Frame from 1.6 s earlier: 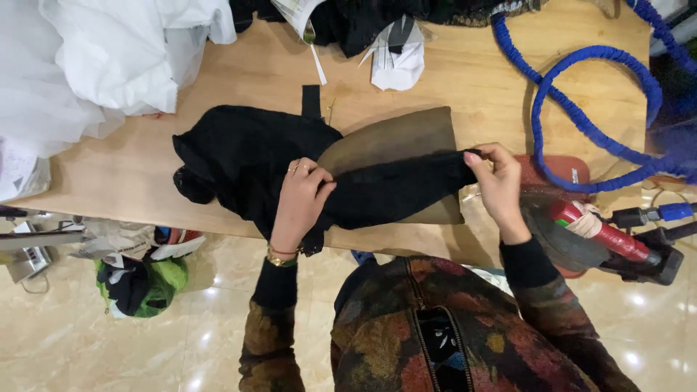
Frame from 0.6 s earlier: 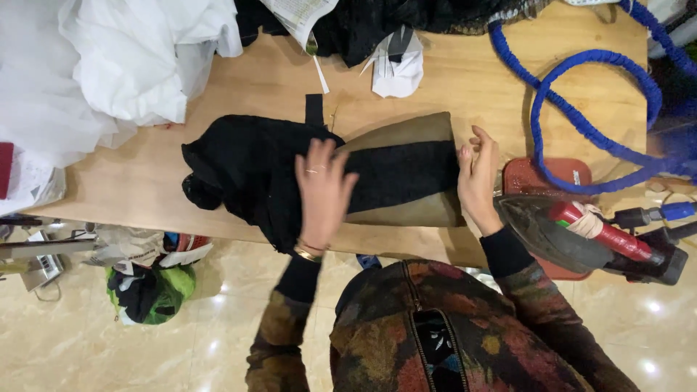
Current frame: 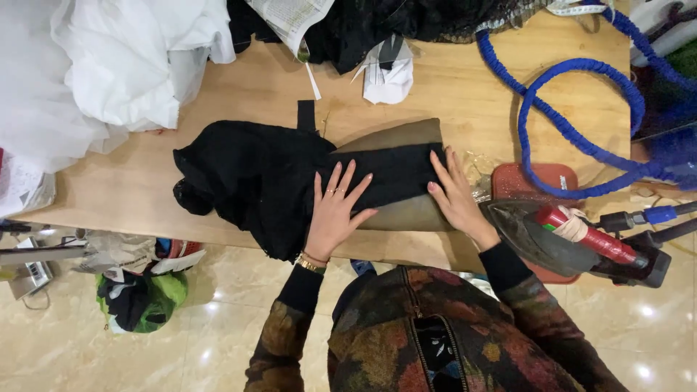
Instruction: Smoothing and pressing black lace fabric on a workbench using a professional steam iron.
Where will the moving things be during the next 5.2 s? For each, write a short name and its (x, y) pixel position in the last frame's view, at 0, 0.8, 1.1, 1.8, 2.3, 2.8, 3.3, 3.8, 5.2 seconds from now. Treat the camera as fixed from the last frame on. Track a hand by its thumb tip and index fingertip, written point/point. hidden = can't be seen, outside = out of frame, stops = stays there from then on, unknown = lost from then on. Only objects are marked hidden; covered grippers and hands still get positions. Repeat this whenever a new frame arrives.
black lace-trimmed top: (289, 180) (280, 179) (281, 181) (272, 179) (267, 175) (271, 176) (268, 174) (269, 175) (285, 178)
steam iron with red handle: (566, 240) (554, 233) (537, 224) (427, 183) (393, 179) (436, 179) (388, 176) (459, 173) (557, 231)
left hand: (378, 211)/(372, 175) (424, 199)/(408, 169) (423, 198)/(409, 170) (327, 196)/(311, 173) (312, 197)/(300, 174) (289, 194)/(285, 174) (289, 196)/(287, 175) (292, 194)/(287, 175) (435, 161)/(430, 164)
right hand: (430, 184)/(431, 153) (544, 231)/(550, 201) (536, 205)/(538, 186) (398, 180)/(400, 158) (363, 179)/(371, 160) (407, 170)/(419, 152) (355, 175)/(364, 158) (432, 155)/(445, 137) (518, 200)/(542, 166)

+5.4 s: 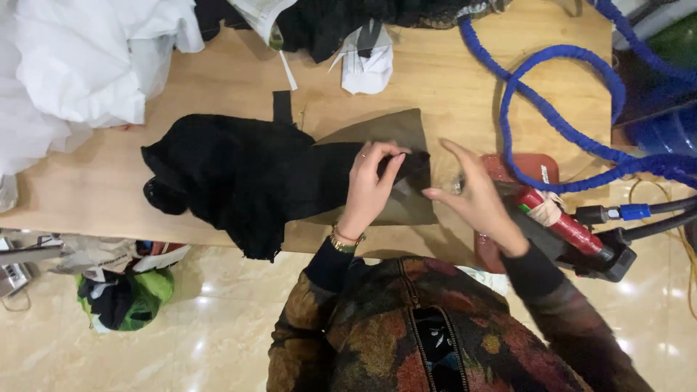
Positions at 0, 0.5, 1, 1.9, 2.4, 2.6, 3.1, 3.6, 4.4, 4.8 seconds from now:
black lace-trimmed top: (261, 176) (245, 183) (252, 177) (252, 175) (248, 175) (248, 175) (248, 175) (253, 175) (232, 183) (266, 181)
steam iron with red handle: (555, 231) (555, 231) (555, 231) (479, 208) (402, 179) (425, 193) (458, 215) (528, 240) (433, 290) (433, 290)
left hand: (405, 156)/(400, 156) (340, 176)/(339, 158) (385, 183)/(382, 191) (394, 220)/(385, 194) (364, 203)/(360, 192) (358, 201)/(356, 190) (376, 205)/(369, 189) (385, 200)/(385, 182) (310, 199)/(297, 182) (221, 210)/(202, 212)
right hand: (422, 196)/(442, 138) (380, 177)/(375, 162) (411, 138)/(404, 136) (472, 197)/(480, 175) (381, 163)/(399, 147) (406, 177)/(423, 159) (444, 192)/(459, 174) (520, 222)/(540, 215) (408, 146)/(401, 136) (336, 164)/(337, 130)

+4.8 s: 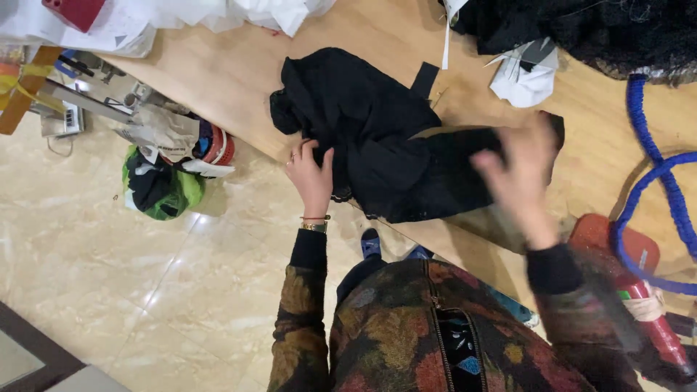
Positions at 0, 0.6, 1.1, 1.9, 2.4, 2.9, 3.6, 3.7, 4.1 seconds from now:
black lace-trimmed top: (387, 142) (435, 115) (423, 114) (413, 118) (399, 38) (376, 32) (391, 109) (389, 109) (439, 96)
olive-brown pressing cushion: (479, 191) (479, 191) (479, 191) (479, 191) (479, 191) (479, 191) (480, 189) (479, 190) (440, 175)
left hand: (333, 149)/(316, 142) (279, 93)/(277, 81) (412, 132)/(395, 104) (373, 88)/(353, 75) outside (320, 90)/(318, 67) (417, 201)/(406, 206) (415, 193)/(406, 204) (425, 133)/(410, 104)
right hand: (481, 156)/(498, 126) (581, 118)/(581, 108) (486, 132)/(492, 118) (413, 62)/(412, 70) unknown

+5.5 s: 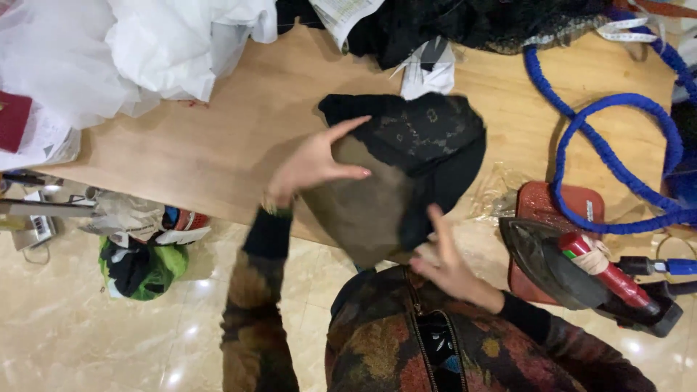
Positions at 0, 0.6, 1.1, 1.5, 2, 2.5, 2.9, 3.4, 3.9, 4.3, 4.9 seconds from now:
black lace-trimmed top: (425, 147) (402, 159) (399, 161) (399, 161) (401, 167) (403, 163) (403, 161) (396, 160) (397, 158) (400, 156) (400, 154)
olive-brown pressing cushion: (376, 185) (361, 184) (354, 188) stops
left hand: (372, 181)/(370, 119) (409, 162)/(395, 134) (379, 170)/(382, 163) (375, 175)/(371, 151) (447, 264)/(454, 205) (431, 240)/(441, 204) (407, 213)/(418, 195) (406, 231)/(418, 227) (411, 186)/(406, 158) (422, 178)/(409, 164) (437, 184)/(426, 163)
right hand: (413, 258)/(436, 205) (444, 197)/(437, 190) (456, 148)/(453, 150) (456, 160)/(458, 148) (451, 166)/(451, 150) (452, 158)/(444, 149) (453, 149)/(445, 141) (407, 123)/(409, 126) (440, 102)/(431, 95) (441, 161)/(435, 154) (448, 154)/(440, 156)

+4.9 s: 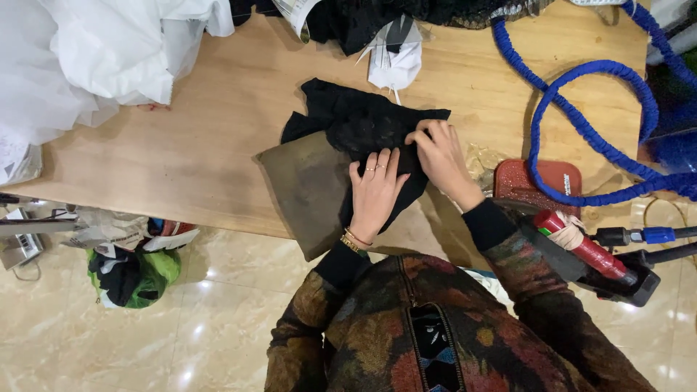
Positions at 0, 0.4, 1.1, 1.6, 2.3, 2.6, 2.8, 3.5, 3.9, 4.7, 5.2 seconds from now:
black lace-trimmed top: (370, 144) (370, 145) (374, 143) (375, 142) (372, 146) (368, 146) (365, 147) (413, 153) stops
olive-brown pressing cushion: (323, 183) (323, 183) (323, 183) (323, 183) (323, 183) (328, 183) (327, 184) (360, 180) stops
left hand: (410, 172)/(397, 152) (409, 175)/(396, 152) (412, 172)/(398, 153) (415, 166)/(410, 151) (411, 178)/(403, 152) (386, 220)/(390, 171) (386, 215)/(395, 173) (431, 218)/(425, 171) (430, 216)/(425, 172) (447, 202)/(436, 165) (451, 203)/(435, 167)
right hand: (419, 140)/(410, 143) (424, 156)/(418, 153) (431, 160)/(426, 153) (423, 146)/(416, 144) (419, 150)/(417, 150) (398, 170)/(410, 150) (396, 179)/(413, 154) (477, 148)/(472, 143) (441, 117)/(442, 110) (451, 168)/(449, 160) (462, 173)/(457, 160)

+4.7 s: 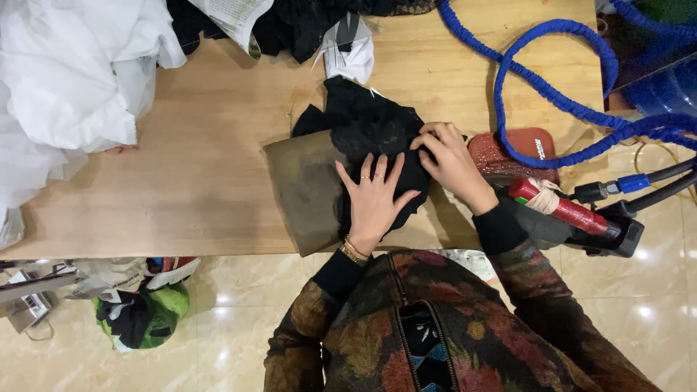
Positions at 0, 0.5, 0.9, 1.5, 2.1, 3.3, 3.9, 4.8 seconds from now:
steam iron with red handle: (547, 213) (547, 213) (547, 213) (547, 213) (536, 211) (483, 185) (481, 186) (463, 185)
left hand: (420, 190)/(401, 155) (425, 189)/(401, 158) (422, 185)/(408, 153) (417, 183)/(409, 154) (416, 188)/(409, 156) (403, 199)/(405, 172) (397, 207)/(391, 173) (379, 207)/(378, 177)
right hand: (419, 156)/(415, 147) (431, 158)/(424, 146) (426, 149)/(421, 146) (415, 169)/(420, 167) (522, 208)/(526, 173) (468, 170)/(478, 151) (467, 167)/(480, 150) (443, 178)/(461, 157)

